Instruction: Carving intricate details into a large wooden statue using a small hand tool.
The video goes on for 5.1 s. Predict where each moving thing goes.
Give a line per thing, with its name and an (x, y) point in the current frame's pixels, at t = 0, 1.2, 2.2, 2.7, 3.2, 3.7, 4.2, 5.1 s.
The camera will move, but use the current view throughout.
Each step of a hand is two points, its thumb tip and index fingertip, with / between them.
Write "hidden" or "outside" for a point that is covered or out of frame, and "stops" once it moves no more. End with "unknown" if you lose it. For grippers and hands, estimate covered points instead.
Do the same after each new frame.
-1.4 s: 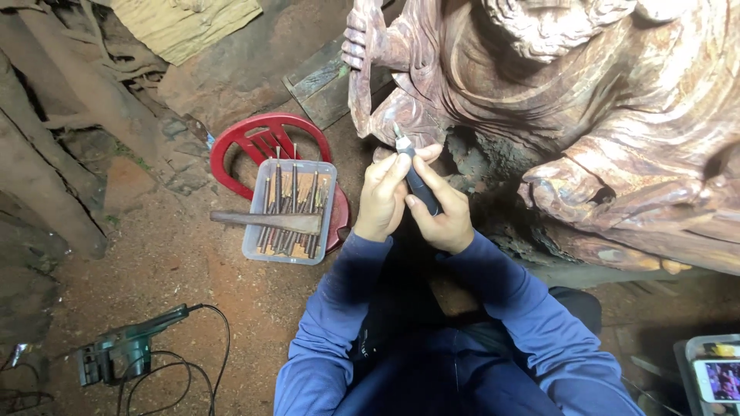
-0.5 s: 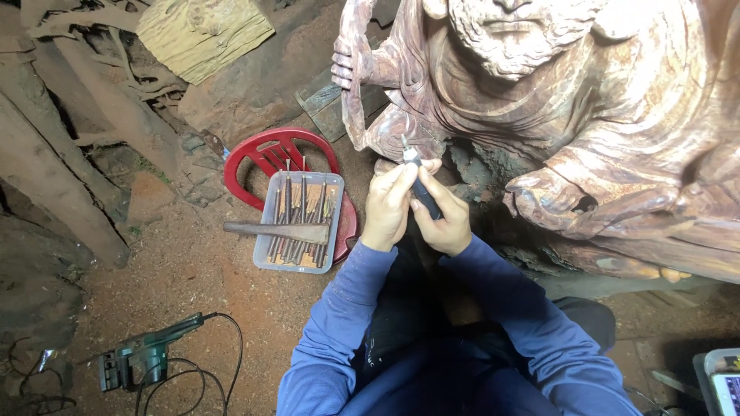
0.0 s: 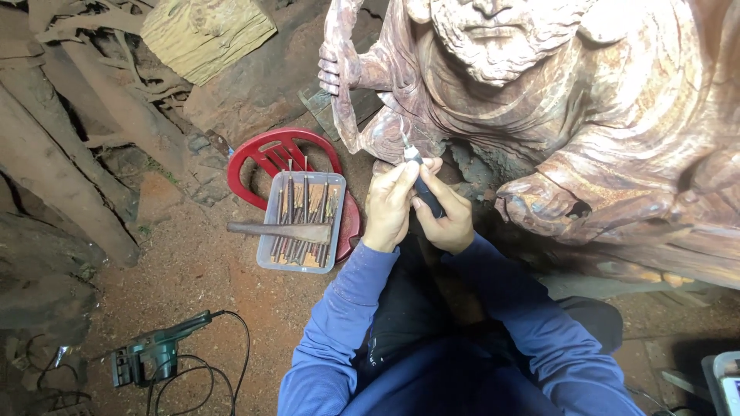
dark handheld rotary carving tool: (423, 187) (430, 179) (432, 179) (431, 183) (431, 187) (428, 193) (434, 248) (408, 233)
left hand: (415, 162)/(429, 156) (422, 142)/(433, 143) (421, 145)/(433, 155) (422, 151)/(433, 142) (425, 158)/(433, 146) (423, 164)/(433, 149) (429, 237)/(450, 238) (389, 214)/(397, 230)
right hand: (414, 197)/(420, 167) (430, 202)/(432, 148) (432, 206)/(437, 155) (433, 208)/(437, 159) (431, 213)/(436, 163) (425, 215)/(430, 165) (431, 272)/(447, 227) (412, 244)/(426, 212)

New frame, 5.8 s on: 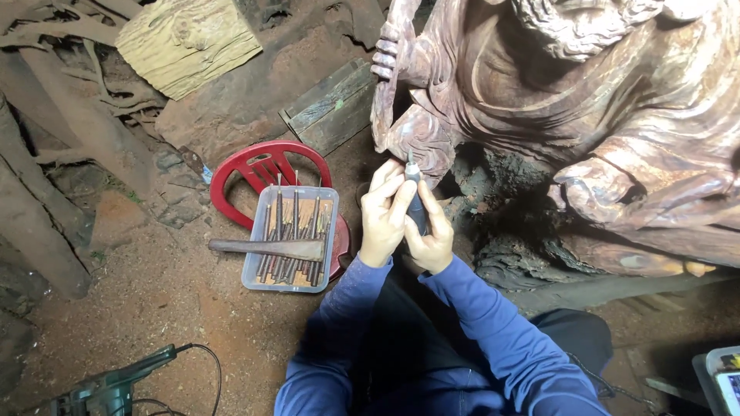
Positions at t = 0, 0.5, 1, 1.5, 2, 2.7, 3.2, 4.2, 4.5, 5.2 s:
dark handheld rotary carving tool: (416, 203) (427, 209) (429, 211) (464, 240) (481, 223) (473, 190) (460, 176) (466, 177) (468, 177) (474, 177)
left hand: (413, 183)/(416, 172) (427, 187)/(425, 177) (428, 186)/(429, 179) (450, 221)/(465, 208) (462, 205)/(478, 192) (456, 175)/(471, 162) (445, 163)/(462, 150) (450, 161)/(465, 150) (452, 162)/(464, 150) (458, 161)/(468, 148)
right hand: (405, 216)/(425, 182) (416, 218)/(438, 184) (418, 222)/(438, 185) (452, 255)/(460, 219) (483, 242)/(477, 208) (467, 206)/(466, 178) (455, 194)/(452, 172) (462, 193)/(458, 171) (465, 193)/(460, 170) (469, 191)/(465, 166)

